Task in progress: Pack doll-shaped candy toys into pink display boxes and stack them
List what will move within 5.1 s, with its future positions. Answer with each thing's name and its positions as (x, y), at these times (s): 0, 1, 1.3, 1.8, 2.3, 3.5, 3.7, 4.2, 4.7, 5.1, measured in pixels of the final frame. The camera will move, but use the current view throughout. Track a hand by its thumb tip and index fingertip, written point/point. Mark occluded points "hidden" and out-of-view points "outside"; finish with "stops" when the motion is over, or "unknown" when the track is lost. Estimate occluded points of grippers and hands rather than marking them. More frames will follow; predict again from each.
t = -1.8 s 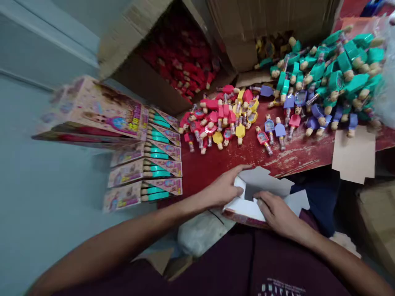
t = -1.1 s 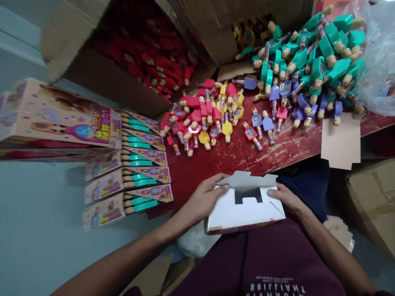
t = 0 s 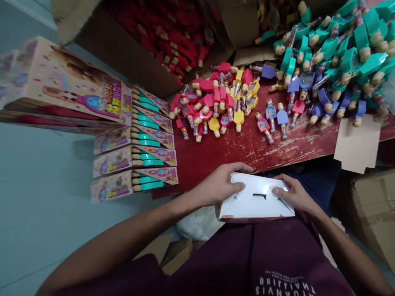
pink display box with white interior: (256, 200) (245, 142) (235, 121) (194, 96) (191, 96) (195, 88) stops
brown cardboard insert: (358, 143) (358, 143) (358, 143) (358, 143) (358, 143) (382, 171) (376, 173) (328, 159) (314, 168) (312, 180)
left hand: (246, 188)/(254, 173) (254, 169)/(245, 158) (240, 156)/(217, 146) (225, 153)/(217, 148) (213, 149)/(217, 148) (258, 161)/(250, 150) (310, 170)/(307, 160) (307, 157)/(300, 151) (309, 163)/(295, 138) (305, 167)/(303, 148)

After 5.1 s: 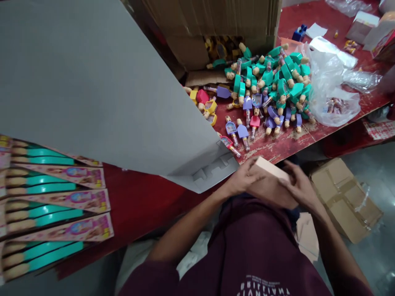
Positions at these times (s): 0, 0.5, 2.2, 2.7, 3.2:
brown cardboard insert: (270, 183) (271, 176) (214, 177) (225, 171) (223, 166)
left hand: (263, 173)/(261, 156) (246, 165)/(245, 156) (198, 182)/(199, 184) (226, 175)/(222, 166) (228, 178)/(225, 167)
right hand: (283, 180)/(286, 166) (295, 175)/(281, 172) (235, 159)/(231, 155) (240, 159)/(239, 154) (232, 175)/(225, 166)

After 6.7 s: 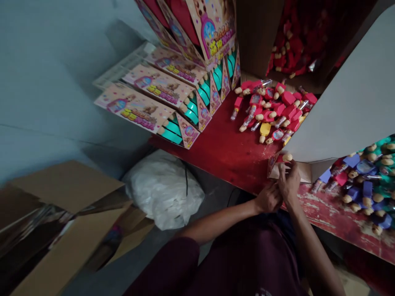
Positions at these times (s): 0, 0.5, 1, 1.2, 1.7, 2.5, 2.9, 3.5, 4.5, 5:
red doll candy toy: (249, 119) (248, 118) (293, 192) (303, 189) (286, 180) (288, 172) stops
red doll candy toy: hidden hidden (249, 123) (249, 123) (249, 123) (250, 121) (264, 143) (295, 190) (286, 195) (291, 183)
left hand: (282, 200)/(284, 195) (256, 108)/(254, 108) (261, 197)/(266, 185) (274, 196)/(276, 183) (277, 194)/(280, 181) (247, 121)/(248, 117) unknown
right hand: (283, 166)/(289, 161) (289, 204)/(290, 197) (288, 199)/(292, 177) (297, 190)/(297, 181) (288, 181)/(284, 172) (292, 197)/(292, 192) (273, 206)/(277, 188) (293, 191)/(294, 183) (291, 199)/(283, 188) (292, 185)/(289, 178)

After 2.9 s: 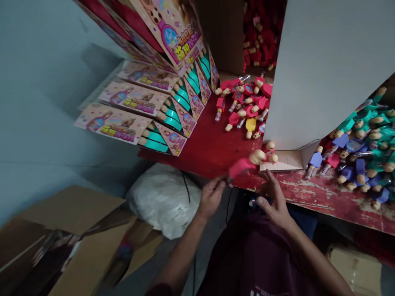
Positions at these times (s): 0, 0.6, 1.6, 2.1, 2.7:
red doll candy toy: (247, 137) (281, 177) (272, 183) (277, 171) (269, 169)
right hand: (259, 196)/(262, 178) (282, 179)/(281, 170) (281, 187)/(271, 177) (280, 174)/(277, 167) (270, 173)/(277, 161)

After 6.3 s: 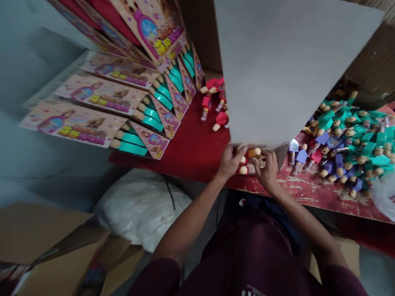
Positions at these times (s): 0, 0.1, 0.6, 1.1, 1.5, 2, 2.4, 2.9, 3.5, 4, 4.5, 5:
yellow doll candy toy: hidden hidden hidden (312, 127) (272, 171) (264, 161) (261, 165) (252, 159) stops
yellow doll candy toy: hidden hidden hidden hidden hidden hidden hidden hidden (287, 128) (292, 133) (274, 175) (264, 173)
left hand: (247, 146)/(245, 149) (247, 147)/(245, 149) (233, 148)/(229, 154) (234, 147)/(231, 154) (241, 146)/(239, 146) (241, 147)/(240, 147) (241, 146)/(240, 145) (241, 146)/(240, 147) (238, 149)/(236, 152) (234, 158)/(217, 145) (242, 165)/(237, 149) (241, 165)/(237, 148)
right hand: (254, 157)/(258, 150) (252, 156)/(254, 151) (291, 133)/(289, 127) (306, 127)/(309, 125) (280, 166)/(284, 164) (271, 156)/(277, 159) (264, 164)/(271, 160) (249, 162)/(253, 156) (287, 136)/(283, 131) (291, 135)/(291, 126) (274, 176)/(279, 169) (256, 174)/(267, 167)

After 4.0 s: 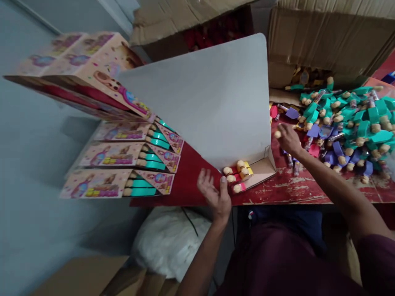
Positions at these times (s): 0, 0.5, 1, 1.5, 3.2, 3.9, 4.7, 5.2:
yellow doll candy toy: (280, 134) (270, 181) (258, 182) (248, 184) (240, 184) hidden hidden hidden
pinkish-red doll candy toy: (314, 151) (314, 151) (314, 151) (314, 151) (321, 179) (245, 175) (237, 168) (237, 168)
left hand: (222, 178)/(204, 170) (232, 181)/(225, 167) (231, 182)/(224, 167) (231, 181)/(223, 168) (205, 164)/(205, 175) (225, 187)/(226, 172) (228, 182)/(230, 168) (234, 170)/(236, 166)
right hand: (279, 137)/(277, 129) (268, 183)/(274, 174) (251, 185)/(261, 175) (245, 187)/(249, 175) (319, 194)/(319, 180) (246, 177)/(245, 169) (251, 167)/(251, 157) (251, 128)/(255, 130)

